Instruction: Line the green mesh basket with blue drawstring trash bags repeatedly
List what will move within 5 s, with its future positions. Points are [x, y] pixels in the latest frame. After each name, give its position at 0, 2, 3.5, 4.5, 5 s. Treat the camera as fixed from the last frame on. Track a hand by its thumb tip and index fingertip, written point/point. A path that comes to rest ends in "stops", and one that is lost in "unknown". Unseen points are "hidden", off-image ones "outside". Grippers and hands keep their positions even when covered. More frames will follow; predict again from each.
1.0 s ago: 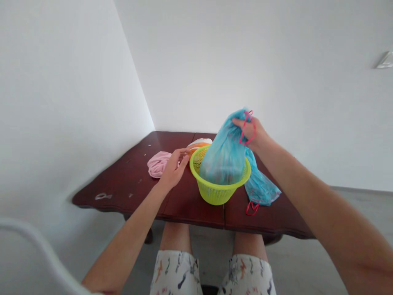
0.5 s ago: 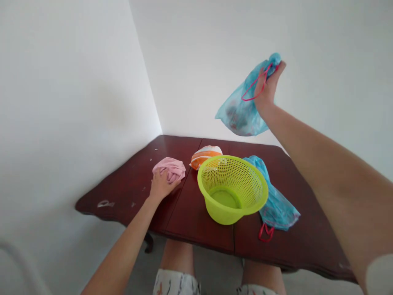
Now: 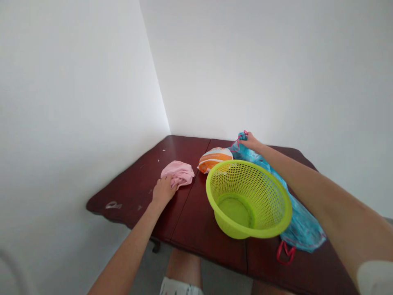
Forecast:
empty blue drawstring trash bag: [301, 223] [301, 223] [301, 223] [301, 223] [290, 212]
pink cloth: [178, 174] [236, 195] [245, 214] [187, 195] [166, 188]
green mesh basket: [246, 200] [242, 221] [243, 210] [245, 207] [245, 207]
left hand: [177, 184]/[173, 181] [221, 239]/[209, 207] [232, 225]/[217, 198] unknown

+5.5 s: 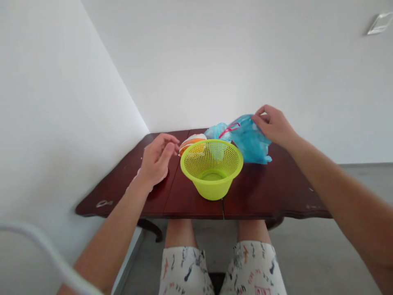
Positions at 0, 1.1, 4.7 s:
empty blue drawstring trash bag: [251, 140] [205, 135] [212, 154]
left hand: [173, 141]/[177, 143] [129, 80]/[158, 105] [184, 153]/[182, 148]
right hand: [248, 118]/[256, 119] [220, 63]/[232, 85] [238, 146]/[230, 143]

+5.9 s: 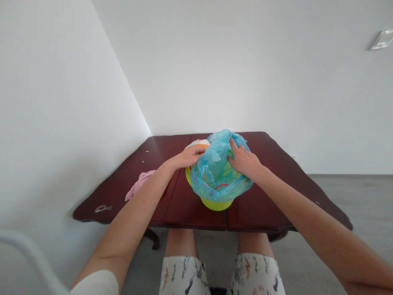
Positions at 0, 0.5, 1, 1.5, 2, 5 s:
left hand: [210, 154]/[209, 158] [193, 158]/[188, 162] [187, 175]/[187, 174] [184, 174]/[187, 166] [189, 193]/[191, 194] unknown
right hand: [228, 156]/[230, 138] [229, 157]/[230, 149] [242, 171]/[239, 169] [247, 175]/[246, 179] [251, 191]/[247, 190] unknown

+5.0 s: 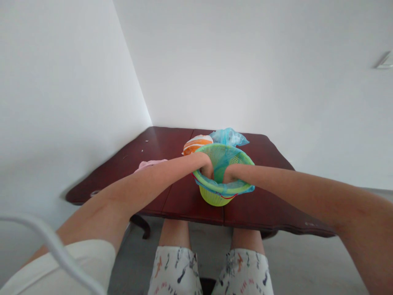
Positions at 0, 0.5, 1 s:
empty blue drawstring trash bag: hidden [223, 166] [223, 175]

